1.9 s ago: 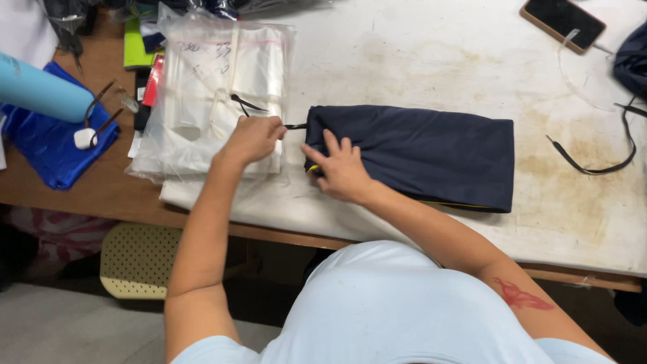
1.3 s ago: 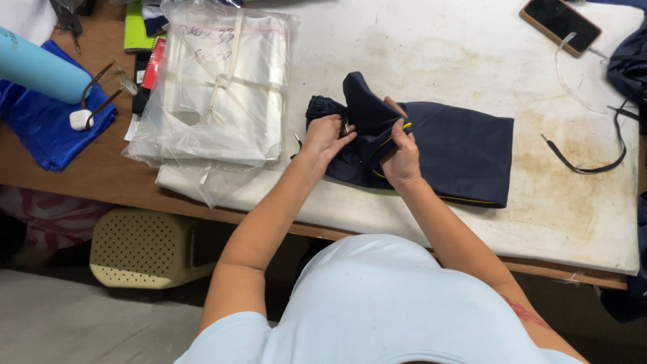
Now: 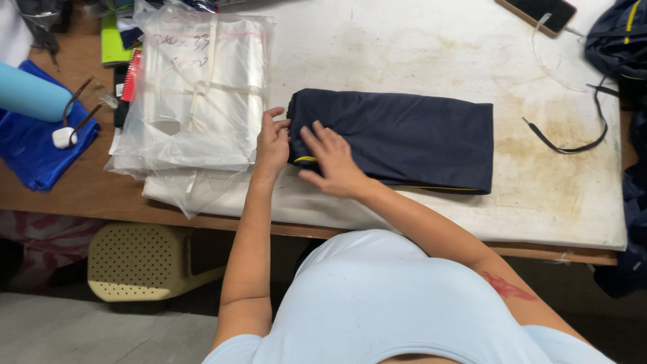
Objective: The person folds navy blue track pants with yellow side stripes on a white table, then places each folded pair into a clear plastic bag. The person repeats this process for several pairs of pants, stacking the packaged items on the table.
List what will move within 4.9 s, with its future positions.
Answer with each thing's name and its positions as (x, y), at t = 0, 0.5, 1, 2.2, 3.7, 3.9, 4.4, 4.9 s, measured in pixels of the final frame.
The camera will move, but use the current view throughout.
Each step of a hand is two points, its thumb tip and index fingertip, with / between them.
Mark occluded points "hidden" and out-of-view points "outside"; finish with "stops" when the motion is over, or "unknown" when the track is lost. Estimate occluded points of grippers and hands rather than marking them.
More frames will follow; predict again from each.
navy track pants with yellow stripes: (390, 141) (388, 146) (392, 147) (330, 141) (357, 141) (360, 130) stops
left hand: (283, 130)/(284, 111) (346, 134)/(333, 101) (396, 163)/(398, 132) (312, 165)/(273, 165) (368, 186)/(398, 167) (352, 170)/(380, 166) (355, 168)/(328, 152) (333, 172)/(325, 175)
right hand: (303, 170)/(304, 131) (442, 146)/(461, 122) (481, 151)/(479, 145) (312, 103)/(325, 88) (389, 90)/(399, 98) (395, 98)/(401, 91) (417, 121)/(430, 124) (413, 120)/(417, 135)

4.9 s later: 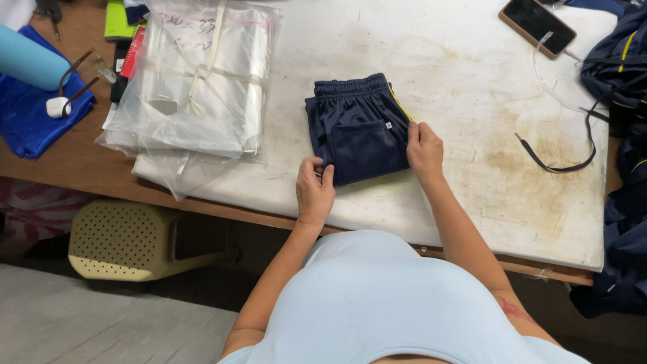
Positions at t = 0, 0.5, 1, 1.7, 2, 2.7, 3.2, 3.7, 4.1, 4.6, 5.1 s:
navy track pants with yellow stripes: (359, 129) (352, 134) (351, 139) (355, 143) (351, 144) (351, 149) (385, 157) (392, 155) stops
clear plastic bag: hidden hidden hidden hidden hidden hidden (180, 164) (170, 145) (176, 132) (176, 130) (158, 137)
left hand: (330, 166)/(321, 169) (313, 166)/(314, 170) (318, 163)/(313, 162) (340, 131)/(333, 105) (313, 110)/(302, 105) (220, 166)/(219, 153) (171, 166)/(156, 166) (171, 158)/(172, 168) (163, 153)/(173, 161) (181, 165)/(163, 144) (223, 203)/(168, 144)
right hand: (411, 123)/(413, 138) (339, 160)/(333, 133) (364, 124)/(365, 97) (385, 113)/(382, 94) (352, 107)/(349, 85) (318, 115)/(316, 100) (360, 117)/(358, 101) (213, 204)/(200, 180) (215, 171)/(210, 166) (214, 168)/(218, 163) (196, 181)/(190, 172)

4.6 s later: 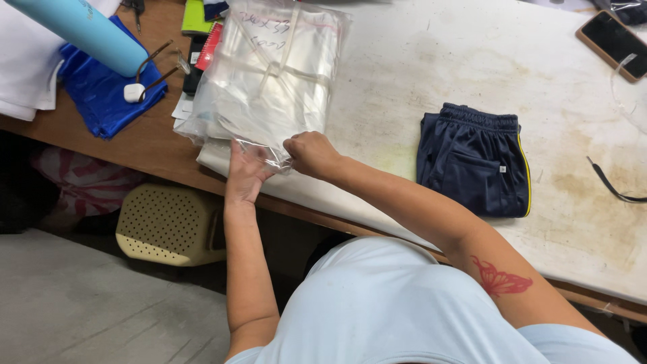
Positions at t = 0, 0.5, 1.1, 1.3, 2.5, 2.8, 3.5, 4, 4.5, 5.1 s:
navy track pants with yellow stripes: (473, 162) (473, 162) (473, 162) (473, 162) (473, 162) (473, 162) (473, 162) (473, 162) (477, 178) (556, 213)
clear plastic bag: (265, 116) (263, 121) (301, 73) (343, 53) (495, 83) (492, 67) (441, 7) (441, 78) (418, 90) (475, 76)
left hand: (267, 151)/(249, 128) (313, 194)/(266, 129) (272, 79)/(278, 71) (235, 79)/(238, 75) (394, 95)/(385, 6) (414, 46)/(424, 41) (359, 7)/(349, 6) (404, 35)/(386, 20) (386, 135)/(360, 112) (423, 155)/(438, 142)
right hand: (292, 158)/(297, 154) (288, 169)/(285, 159) (365, 84)/(377, 83) (425, 50)/(427, 49) (578, 31)/(559, 37) (617, 23)/(615, 16) outside (530, 113)/(520, 115) (504, 179)/(511, 181) (593, 196)/(605, 172)

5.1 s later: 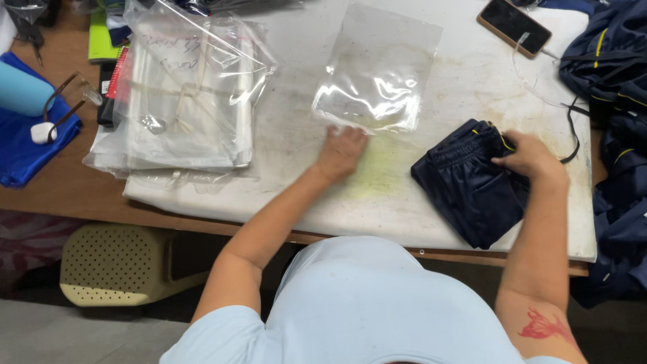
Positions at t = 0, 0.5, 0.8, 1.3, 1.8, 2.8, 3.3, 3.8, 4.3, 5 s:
navy track pants with yellow stripes: (472, 183) (490, 185) (490, 185) (490, 185) (471, 189) (438, 144) (434, 143) (430, 140) (433, 139) (432, 123)
clear plastic bag: (378, 71) (350, 69) (355, 78) (363, 75) (398, 82) (383, 65) (377, 63) (374, 60) (387, 50) (370, 53)
left hand: (349, 152)/(361, 137) (347, 153)/(355, 132) (350, 155)/(346, 120) (343, 135)/(352, 110) (373, 145)/(385, 116) (365, 145)/(383, 115) (368, 151)/(400, 101) (389, 121)/(394, 101) (387, 121)/(414, 105) (364, 117)/(360, 122)
right hand: (500, 161)/(506, 138) (379, 156)/(386, 127) (381, 152)/(374, 131) (442, 147)/(437, 124) (477, 158)/(478, 156) (391, 176)/(396, 129) (398, 179)/(387, 137) (397, 177)/(384, 138) (398, 169)/(389, 129) (389, 152)/(382, 121)

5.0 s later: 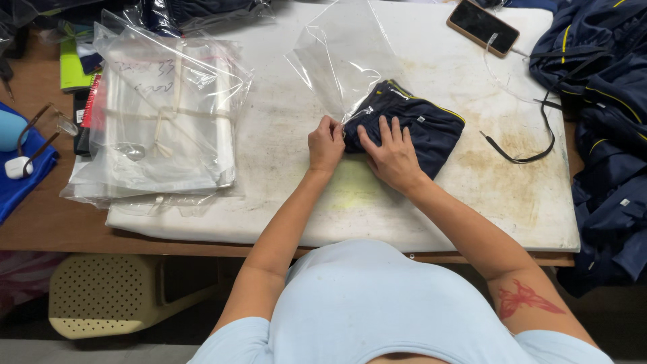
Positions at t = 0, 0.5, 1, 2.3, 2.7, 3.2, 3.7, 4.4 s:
navy track pants with yellow stripes: (406, 128) (404, 128) (404, 123) (373, 153) (345, 109) (332, 101) (327, 97) (334, 110)
clear plastic bag: (342, 61) (350, 60) (350, 61) (342, 89) (327, 86) (324, 92) (326, 99) (333, 118)
left hand: (341, 124)/(337, 128) (342, 119)/(339, 118) (341, 115)/(338, 115) (331, 157)/(324, 137) (326, 157)/(319, 136) (326, 171)/(298, 142) (318, 172)/(285, 134) (343, 111)/(332, 84)
right hand: (369, 157)/(359, 127) (355, 153)/(359, 116) (364, 129)/(362, 105) (353, 178)/(348, 150) (329, 127)/(321, 104) (334, 141)/(320, 120) (331, 157)/(323, 126) (375, 128)/(383, 132)

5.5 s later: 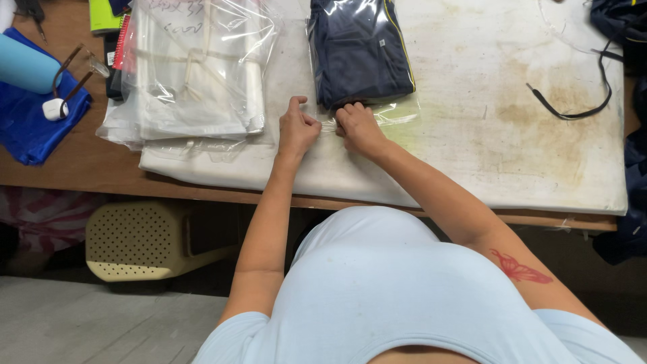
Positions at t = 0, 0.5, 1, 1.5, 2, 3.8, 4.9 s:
navy track pants with yellow stripes: (360, 51) (360, 51) (360, 51) (350, 77) (347, 70) outside hidden
clear plastic bag: (362, 59) (360, 64) (357, 73) (350, 76) (347, 67) outside hidden
thin adhesive backing strip: (334, 126) (406, 152) (576, 243) hidden hidden hidden hidden
navy track pants with yellow stripes: (623, 20) (623, 20) (623, 20) (623, 20) (623, 20) hidden outside
left hand: (314, 126)/(306, 102) (314, 125)/(305, 101) (307, 137)/(316, 134) (304, 138)/(305, 137) (305, 107)/(301, 113) outside (453, 158)/(455, 129)
right hand: (338, 132)/(340, 125) (423, 158)/(424, 155) (496, 153)/(504, 131) (406, 127)/(405, 128) (400, 99)/(406, 111) (423, 110)/(428, 119) outside

